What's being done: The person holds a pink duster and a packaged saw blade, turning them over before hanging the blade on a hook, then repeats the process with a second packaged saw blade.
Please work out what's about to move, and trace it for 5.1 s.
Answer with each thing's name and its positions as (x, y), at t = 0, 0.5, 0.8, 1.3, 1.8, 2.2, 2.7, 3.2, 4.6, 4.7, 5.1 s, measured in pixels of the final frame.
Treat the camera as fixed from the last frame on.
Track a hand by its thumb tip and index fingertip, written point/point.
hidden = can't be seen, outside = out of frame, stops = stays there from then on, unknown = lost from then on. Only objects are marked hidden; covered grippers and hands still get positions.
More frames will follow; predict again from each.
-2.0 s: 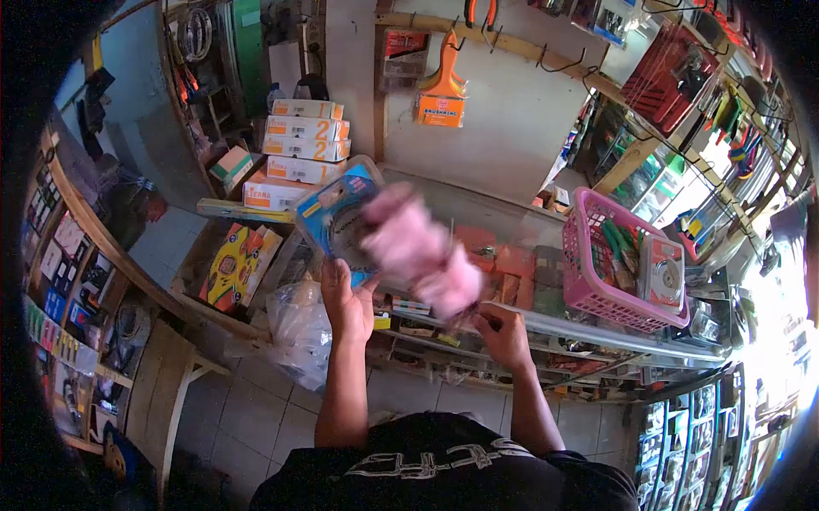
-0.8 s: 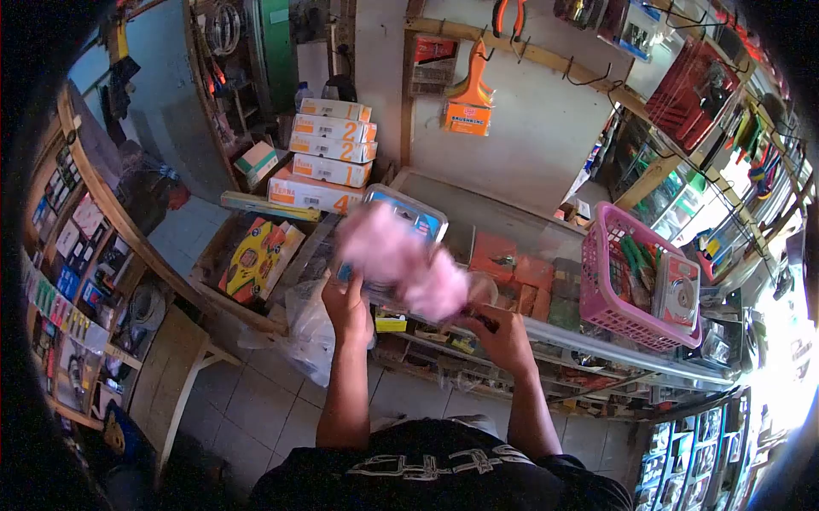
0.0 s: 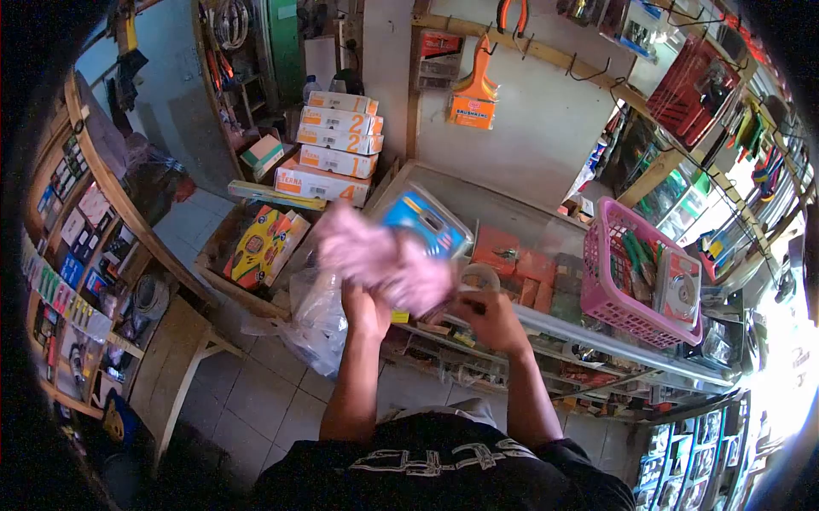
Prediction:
pink feather duster: (390, 264) (382, 283) (420, 226) (488, 199) (554, 211) (520, 194) (384, 275) (423, 234) (426, 222) (399, 240) (350, 262)
blue packaged saw blade: (416, 239) (401, 228) (410, 248) (434, 253) (462, 259) (436, 251) (394, 225) (361, 228) (379, 236) (371, 234) (377, 223)
left hand: (353, 260)/(367, 246) (356, 264)/(386, 255) (363, 259)/(378, 245) (409, 277)/(414, 261) (429, 303)/(437, 257) (411, 273)/(410, 253) (358, 260)/(366, 246) (347, 264)/(355, 245) (341, 262)/(354, 250) (337, 264)/(351, 250) (350, 264)/(356, 246)
right hand: (457, 306)/(457, 301) (452, 317)/(454, 311) (464, 292)/(467, 291) (493, 260)/(471, 268) (494, 271)/(495, 270) (488, 273)/(485, 278) (456, 312)/(459, 309) (463, 305)/(464, 308) (464, 296)/(469, 284) (447, 309)/(449, 297) (403, 326)/(404, 317)

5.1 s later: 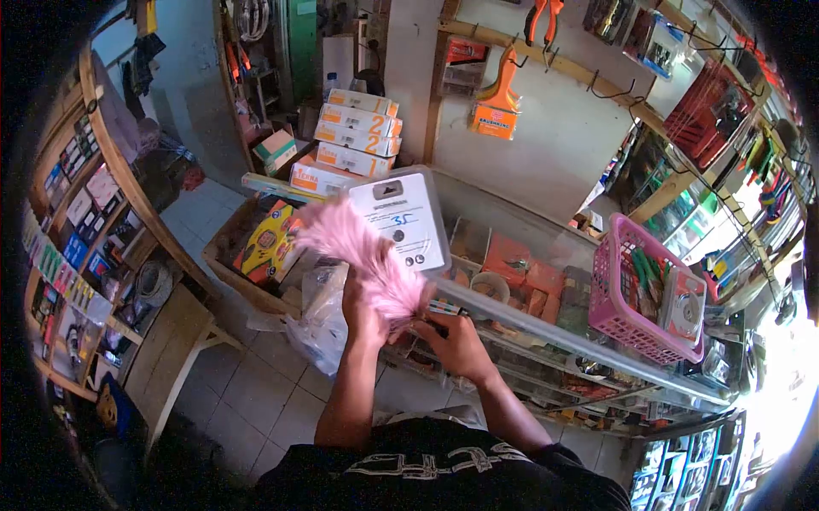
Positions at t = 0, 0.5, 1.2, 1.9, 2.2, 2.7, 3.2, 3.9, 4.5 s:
pink feather duster: (369, 263) (406, 257) (428, 285) (395, 267) (407, 260) (430, 249) (451, 222) (404, 271) (420, 235)
blue packaged saw blade: (397, 226) (384, 210) (379, 220) (382, 235) (408, 231) (413, 244) (435, 261) (393, 232) (404, 238)
left hand: (368, 266)/(374, 248) (355, 266)/(372, 245) (351, 262)/(363, 241) (352, 282)/(362, 267) (373, 280)/(382, 266) (384, 280)/(386, 267) (411, 289)/(412, 277) (370, 274)/(365, 258) (385, 272)/(383, 253)
right hand: (418, 331)/(418, 322) (454, 323)/(454, 316) (478, 339)/(479, 335) (450, 330)/(449, 322) (455, 327)/(456, 317) (465, 318)/(467, 315) (483, 299)/(487, 293) (468, 312)/(468, 302) (458, 302)/(458, 293)

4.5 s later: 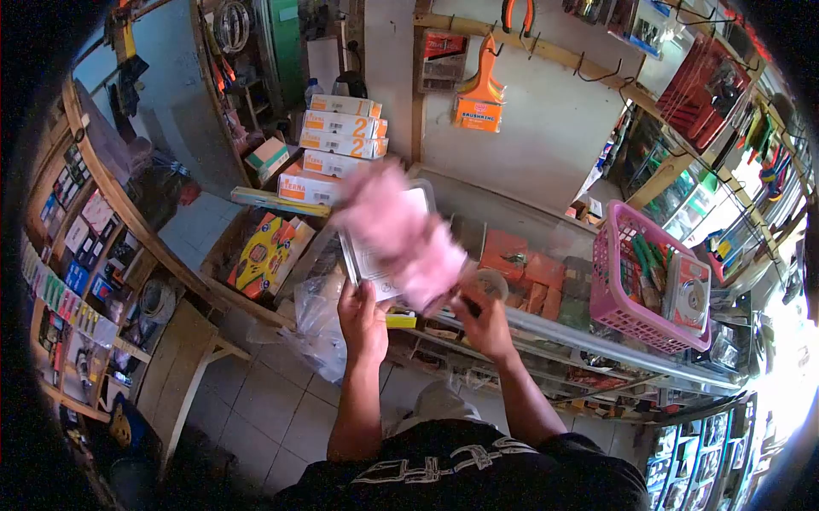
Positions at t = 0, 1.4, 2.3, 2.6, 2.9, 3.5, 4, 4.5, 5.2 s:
pink feather duster: (406, 240) (434, 211) (438, 271) (535, 235) (539, 225) (523, 239) stops
blue packaged saw blade: (388, 245) hidden (467, 228) (500, 248) (501, 258) (503, 275) (531, 213) (517, 95) outside
left hand: (371, 282)/(368, 262) (447, 281)/(453, 266) (436, 255)/(457, 248) (492, 252)/(494, 253) (487, 260)/(480, 260) (495, 290)/(480, 274) (514, 238)/(497, 222) (468, 90)/(457, 63) outside
right hand: (449, 307)/(449, 297) (459, 305)/(463, 298) (515, 314)/(518, 306) (555, 294)/(556, 288) (548, 289)/(554, 271) (542, 283)/(543, 266) (548, 258)/(546, 240) (558, 139)/(575, 107) unknown

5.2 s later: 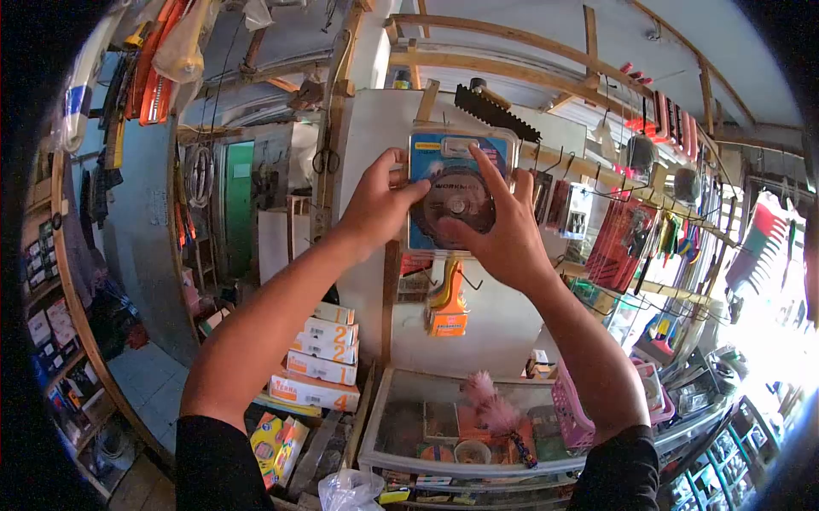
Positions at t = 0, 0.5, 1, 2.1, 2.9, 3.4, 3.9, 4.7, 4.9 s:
blue packaged saw blade: (458, 194) (447, 160) (450, 153) (447, 170) (444, 185) (443, 188) (446, 185) (441, 178) (440, 176)
left hand: (427, 181)/(419, 159) (417, 143)/(414, 130) (418, 128)/(416, 119) (427, 139)/(428, 126) (425, 153)/(425, 126) (439, 155)/(443, 133) (434, 209)/(442, 154) (424, 211)/(438, 172) (428, 205)/(437, 170)
right hand: (450, 227)/(478, 148) (445, 170)/(464, 113) (445, 149)/(456, 112) (453, 163)/(472, 126) (464, 167)/(471, 130) (460, 154)/(464, 132) (445, 220)/(464, 159) (458, 200)/(454, 169) (459, 195)/(454, 168)

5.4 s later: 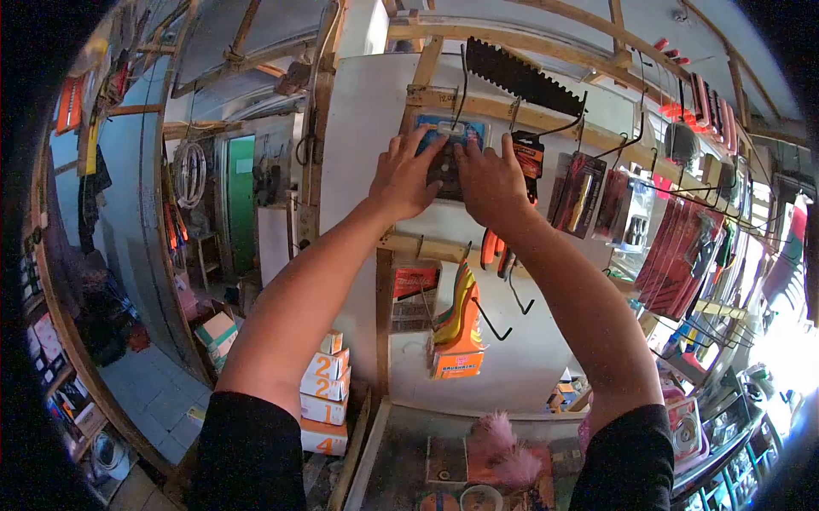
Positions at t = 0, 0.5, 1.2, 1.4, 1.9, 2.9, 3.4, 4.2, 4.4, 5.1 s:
left hand: (434, 184)/(441, 139) (436, 177)/(442, 130) (424, 241)/(443, 181) (448, 297)/(460, 246) (600, 437)/(608, 409) (667, 449)/(664, 429) (677, 456)/(670, 431) (675, 458)/(679, 426) (673, 460)/(676, 429) (686, 447)/(681, 446)
right hand: (475, 179)/(464, 144) (468, 172)/(466, 141) (473, 232)/(471, 180) (520, 282)/(521, 215) (640, 429)/(640, 389) (697, 449)/(711, 424) (688, 451)/(708, 427) (696, 449)/(707, 431) (696, 449)/(707, 431) (711, 446)/(708, 442)

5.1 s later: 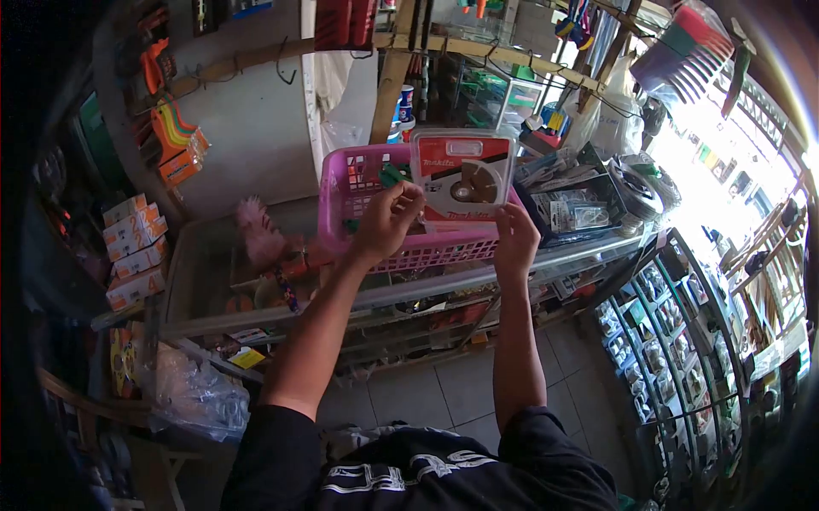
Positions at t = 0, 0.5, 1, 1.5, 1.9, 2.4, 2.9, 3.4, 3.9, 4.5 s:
pink feather duster: (265, 243) (265, 243) (265, 243) (263, 242) (262, 238) (229, 283) (233, 278) (265, 243) (209, 270) (260, 244)
red Makita packaged saw blade: (462, 176) (311, 257) (208, 298) (207, 305) (202, 312) (198, 302) (206, 297) (198, 303) (183, 299) (182, 281)
left hand: (422, 199)/(422, 199) (290, 291)/(279, 263) (207, 317)/(200, 307) (204, 321)/(196, 311) (196, 326)/(191, 314) (182, 312)/(188, 299) (188, 312)/(192, 294) (180, 320)/(183, 302) (171, 310)/(177, 293) (166, 304)/(170, 286)
right hand: (499, 210)/(498, 205) (368, 273)/(366, 269) (278, 297)/(280, 276) (264, 294)/(268, 255) (272, 284)/(272, 257) (275, 336)/(271, 314) (276, 324)/(279, 307) (288, 319)/(295, 309) (244, 327)/(251, 315) (279, 328)/(285, 318)

